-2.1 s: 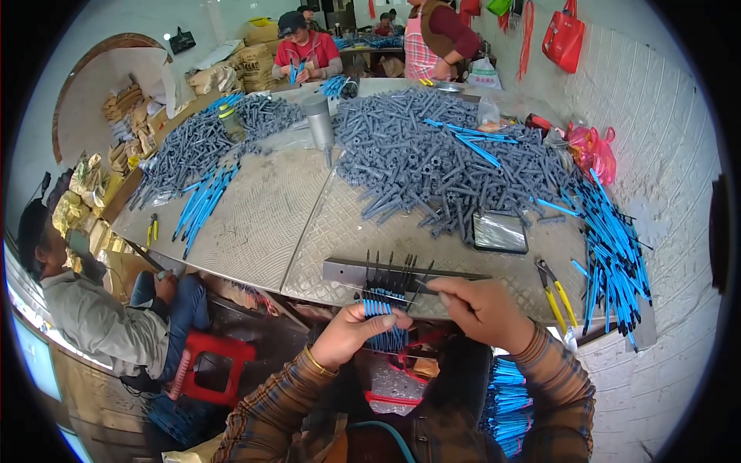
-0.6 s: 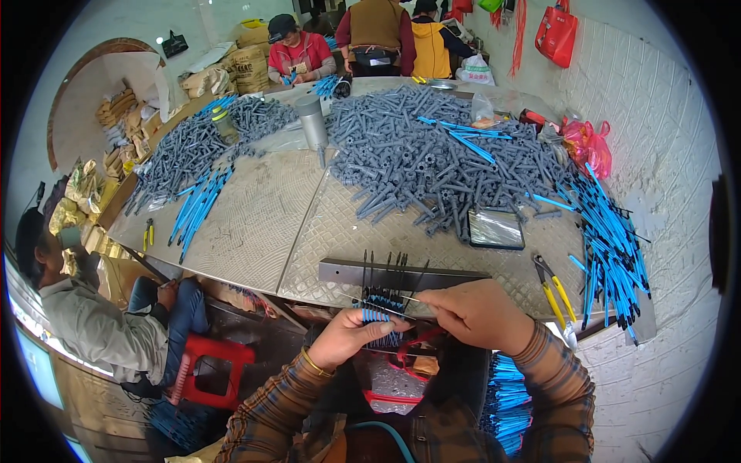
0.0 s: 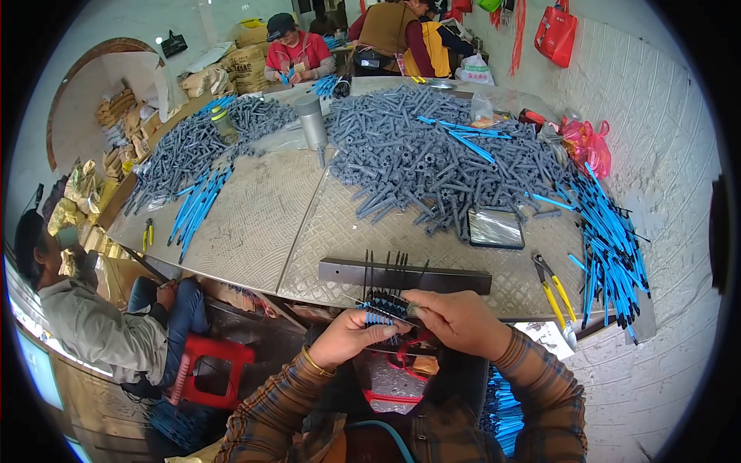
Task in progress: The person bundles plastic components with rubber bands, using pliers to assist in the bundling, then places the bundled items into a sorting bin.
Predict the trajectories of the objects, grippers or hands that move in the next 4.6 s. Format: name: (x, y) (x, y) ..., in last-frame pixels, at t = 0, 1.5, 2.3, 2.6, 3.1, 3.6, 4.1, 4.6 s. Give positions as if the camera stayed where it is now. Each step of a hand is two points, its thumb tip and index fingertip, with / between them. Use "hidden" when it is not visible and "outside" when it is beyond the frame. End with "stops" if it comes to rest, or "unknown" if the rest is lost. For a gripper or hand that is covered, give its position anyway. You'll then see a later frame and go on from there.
left hand: (392, 330)/(405, 324) (396, 341)/(406, 334) stops
right hand: (419, 314)/(408, 297) (404, 316)/(390, 296) (392, 314)/(381, 299) (392, 315)/(381, 299) (393, 315)/(384, 301) (395, 306)/(382, 293) (397, 310)/(376, 297) (395, 309)/(377, 297)

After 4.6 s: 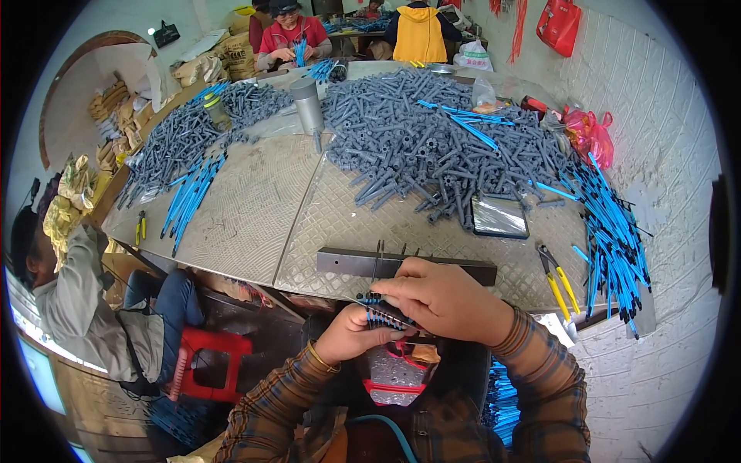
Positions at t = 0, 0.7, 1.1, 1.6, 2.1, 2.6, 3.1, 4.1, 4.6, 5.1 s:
bundle of blue and black plastic ribs: (383, 310) (385, 311) (393, 306) (401, 302) (395, 300) (390, 302) (394, 300) (397, 300) (392, 298) (380, 296)
thin metal pin: hidden hidden hidden (428, 283) (489, 198) hidden hidden hidden hidden hidden
left hand: (398, 336)/(407, 324) (401, 341)/(410, 325) (406, 337)/(416, 325) (411, 328)/(423, 320) (403, 331)/(415, 325) (403, 329)/(414, 322) (404, 328)/(416, 320) (407, 329)/(419, 321) (403, 327)/(415, 319) (389, 326)/(403, 319)
right hand: (401, 302)/(381, 290) (392, 303)/(386, 293) (408, 293)/(409, 279) (440, 288)/(439, 280) (495, 205)/(500, 203) (480, 243)/(480, 239) (473, 268)/(462, 255) (446, 260)/(435, 249) (429, 256)/(421, 248) (413, 251)/(405, 245)

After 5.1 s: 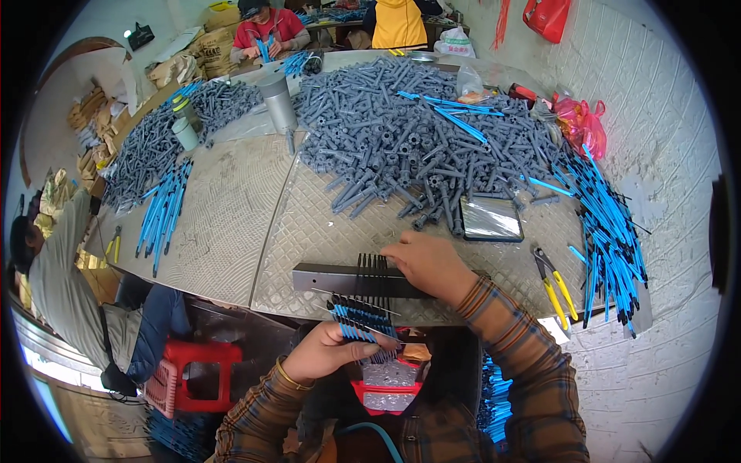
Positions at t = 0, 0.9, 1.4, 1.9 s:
bundle of blue and black plastic ribs: (364, 317) (371, 324) (373, 327) (362, 425)
left hand: (375, 349)/(389, 341) (376, 357)/(392, 349) (373, 361)/(388, 354) (356, 450)/(369, 443)
right hand: (398, 261)/(388, 255) (388, 265)/(388, 255) (410, 294)/(388, 284) (397, 394)/(384, 388)

